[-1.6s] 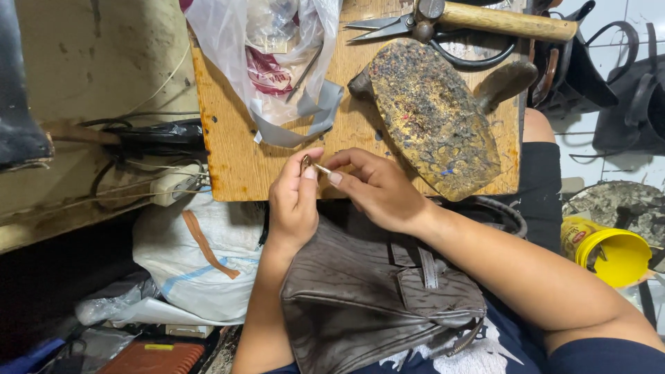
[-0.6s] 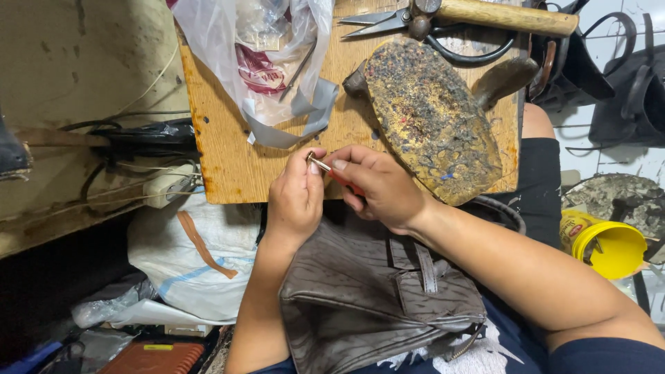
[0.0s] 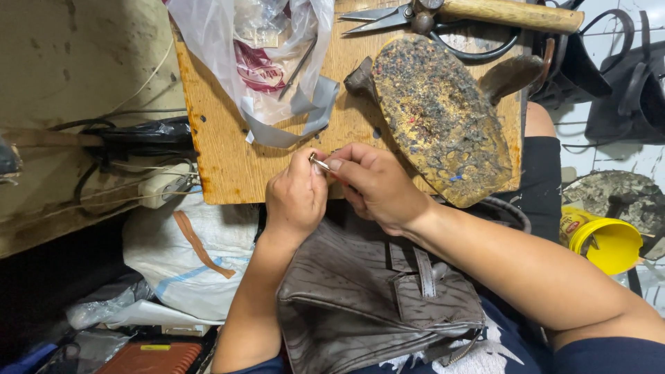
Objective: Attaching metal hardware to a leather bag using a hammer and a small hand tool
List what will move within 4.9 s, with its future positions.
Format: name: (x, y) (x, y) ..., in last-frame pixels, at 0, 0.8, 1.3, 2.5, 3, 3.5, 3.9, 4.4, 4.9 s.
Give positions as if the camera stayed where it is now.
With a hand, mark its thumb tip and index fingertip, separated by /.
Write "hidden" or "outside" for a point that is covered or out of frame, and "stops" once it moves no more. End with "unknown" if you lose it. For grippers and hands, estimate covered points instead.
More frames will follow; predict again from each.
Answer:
small gold metal clasp: (313, 158) (314, 158) (313, 159) (305, 163) (314, 167) (312, 173) (333, 182) (362, 170) (396, 207)
small red-handled screwdriver: (328, 168) (329, 166) (331, 171) (331, 140) (343, 138) stops
wooden-handled ball-peen hammer: (494, 11) (494, 11) (494, 11) (494, 11) (494, 11) (487, 13) outside outside (545, 202)
left hand: (315, 168)/(320, 154) (316, 167)/(321, 155) (314, 167)/(320, 158) (309, 173)/(300, 160) (309, 171)/(302, 164) (314, 180)/(307, 168) (336, 192)/(324, 173) (368, 176)/(358, 160) (408, 214)/(401, 201)
right hand: (333, 162)/(327, 164) (328, 171)/(324, 171) (325, 172)/(338, 179) (340, 182)/(332, 168) (419, 232)/(415, 227) (508, 23)/(526, 11) (512, 24)/(526, 19) (600, 132)/(586, 127) (542, 216)/(553, 197)

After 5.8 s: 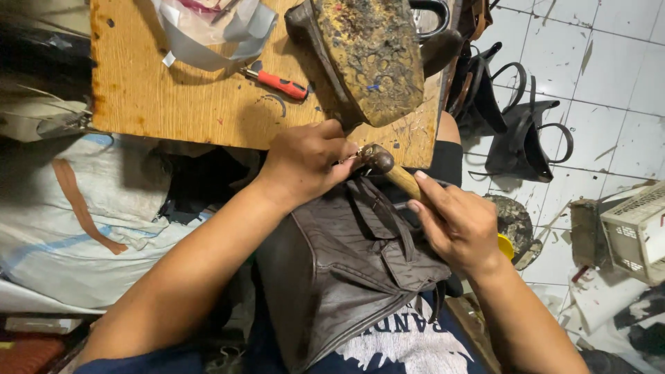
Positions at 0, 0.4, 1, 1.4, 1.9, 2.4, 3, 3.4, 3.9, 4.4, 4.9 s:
wooden-handled ball-peen hammer: (406, 183) (403, 180) (398, 182) (397, 182) (400, 179) (399, 179) (396, 179) (400, 178) (404, 180) (392, 179) (392, 178)
left hand: (356, 164)/(348, 159) (354, 163)/(344, 159) (353, 161)/(345, 160) (351, 161)/(346, 159) (348, 164)/(340, 156) (345, 160)/(341, 154) (343, 162)/(342, 153) (341, 164)/(341, 148) (352, 161)/(341, 153) stops

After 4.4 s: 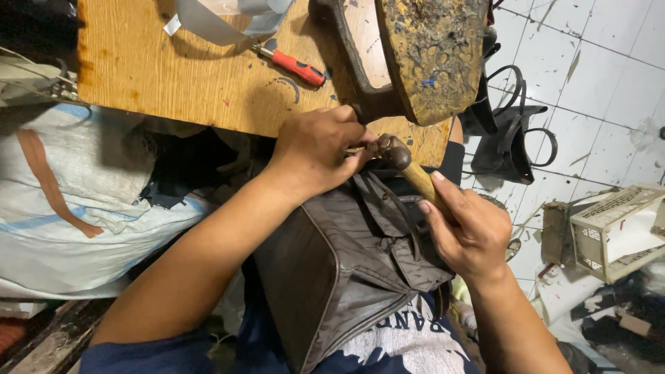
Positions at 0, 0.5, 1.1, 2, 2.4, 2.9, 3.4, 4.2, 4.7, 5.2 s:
small gold metal clasp: (365, 148) (365, 146) (363, 146) (357, 147) (359, 146) (361, 146) (375, 146) (281, 127) (243, 106) (195, 87)
small red-handled screwdriver: (293, 65) (293, 65) (293, 65) (293, 65) (293, 65) (293, 65) (293, 65) (293, 65) (290, 62) (275, 95)
wooden-handled ball-peen hammer: (419, 179) (419, 177) (415, 175) (411, 178) (414, 177) (418, 177) (435, 177) (446, 144) (455, 120) (455, 120)
left hand: (366, 153)/(358, 147) (368, 153)/(360, 145) (369, 154)/(358, 146) (368, 153)/(359, 143) (369, 152)/(359, 144) (370, 150)/(359, 145) (372, 156)/(359, 145) (282, 144)/(265, 145) (245, 122)/(241, 107) (195, 97)/(203, 70)
right hand: (425, 200)/(430, 180) (424, 198)/(430, 177) (421, 198)/(428, 177) (418, 200)/(423, 178) (421, 199)/(426, 176) (424, 199)/(428, 177) (437, 198)/(448, 174) (415, 96)/(427, 93) (310, 117)/(299, 84) (284, 109)/(276, 88)

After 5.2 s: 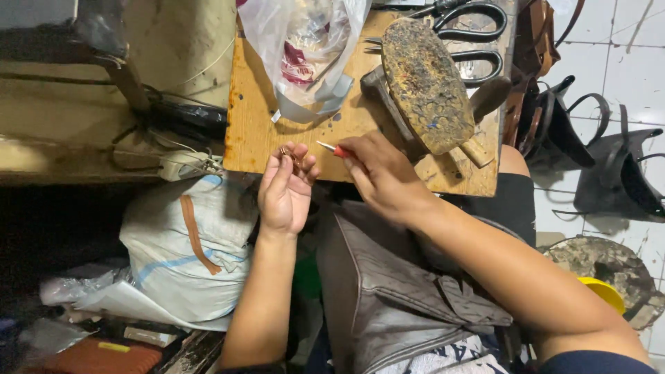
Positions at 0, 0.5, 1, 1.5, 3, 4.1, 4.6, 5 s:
small gold metal clasp: (287, 153) (304, 146) (306, 146) (308, 145) (320, 148) (322, 158) (324, 163) (322, 164)
small red-handled screwdriver: (339, 151) (329, 152) (331, 152) (331, 152) (330, 156) (334, 168) stops
left hand: (287, 159)/(292, 141) (291, 144)/(318, 136) (295, 145)/(320, 140) (299, 145)/(322, 141) (313, 144)/(328, 145) (307, 153)/(330, 154) (315, 158)/(329, 158) (316, 159)/(323, 159)
right hand: (343, 158)/(337, 145) (340, 157)/(329, 143) (341, 151)/(329, 139) (344, 145)/(329, 137) (332, 153)/(328, 156) (344, 164)/(330, 162) stops

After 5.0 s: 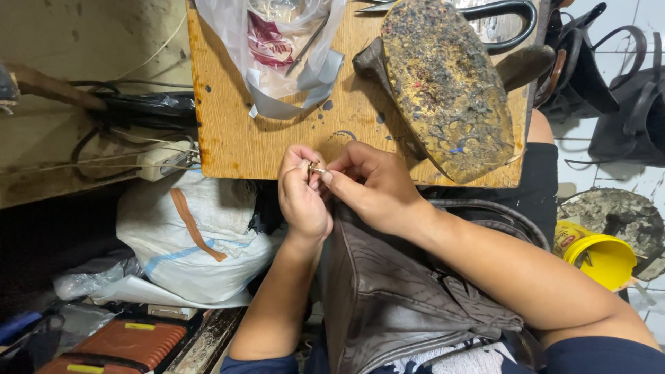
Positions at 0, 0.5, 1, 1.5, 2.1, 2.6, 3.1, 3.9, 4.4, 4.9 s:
small gold metal clasp: (313, 167) (314, 168) (316, 165) (316, 163) (312, 168) (307, 171) (308, 177) (304, 178) (292, 181) (292, 180)
small red-handled screwdriver: (326, 172) (337, 175) (339, 176) (331, 170) (353, 167) (319, 171) (313, 177) (304, 173) (300, 174) (297, 174)
left hand: (305, 162)/(314, 160) (307, 162)/(318, 160) (308, 160)/(320, 160) (307, 159)/(320, 159) (316, 177)/(315, 153) (312, 176)/(308, 162) (317, 178)/(303, 165) (307, 178)/(305, 175) (284, 184)/(302, 176) (294, 180)/(296, 175)
right hand: (327, 175)/(322, 170) (330, 176)/(330, 174) (330, 174)/(337, 179) (324, 177)/(344, 187) (349, 177)/(338, 157) (321, 179)/(316, 169) (315, 180)/(312, 174) (313, 178)/(316, 172) (279, 184)/(273, 180) (298, 168)/(307, 165)

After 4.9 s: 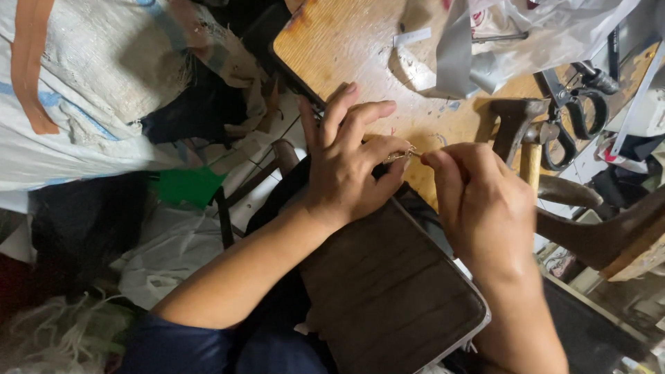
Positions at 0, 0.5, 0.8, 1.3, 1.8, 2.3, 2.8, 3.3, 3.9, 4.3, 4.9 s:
small gold metal clasp: (399, 155) (399, 158) (400, 154) (394, 138) hidden hidden hidden hidden (393, 151) (397, 153) (406, 154)
small red-handled screwdriver: (419, 156) (419, 157) (418, 155) (418, 151) (420, 154) (417, 154) (412, 153) (407, 144) (417, 149) (433, 158) (454, 168)
left hand: (410, 159)/(404, 152) (408, 157)/(402, 157) (405, 154)/(399, 153) (395, 140)/(393, 141) (392, 139)/(390, 138) (392, 137)/(388, 137) (388, 140)/(389, 139) (391, 142)/(389, 142) (401, 151)/(397, 149) (410, 157)/(401, 150) (416, 156)/(408, 154)
right hand: (438, 155)/(444, 158) (424, 156)/(444, 180) (419, 158)/(425, 183) (425, 152)/(451, 177) (426, 156)/(452, 175) (428, 166)/(444, 174) (414, 161)/(443, 163) (425, 158)/(434, 162) (426, 152)/(432, 143) (426, 165)/(443, 146) (450, 181)/(444, 165)

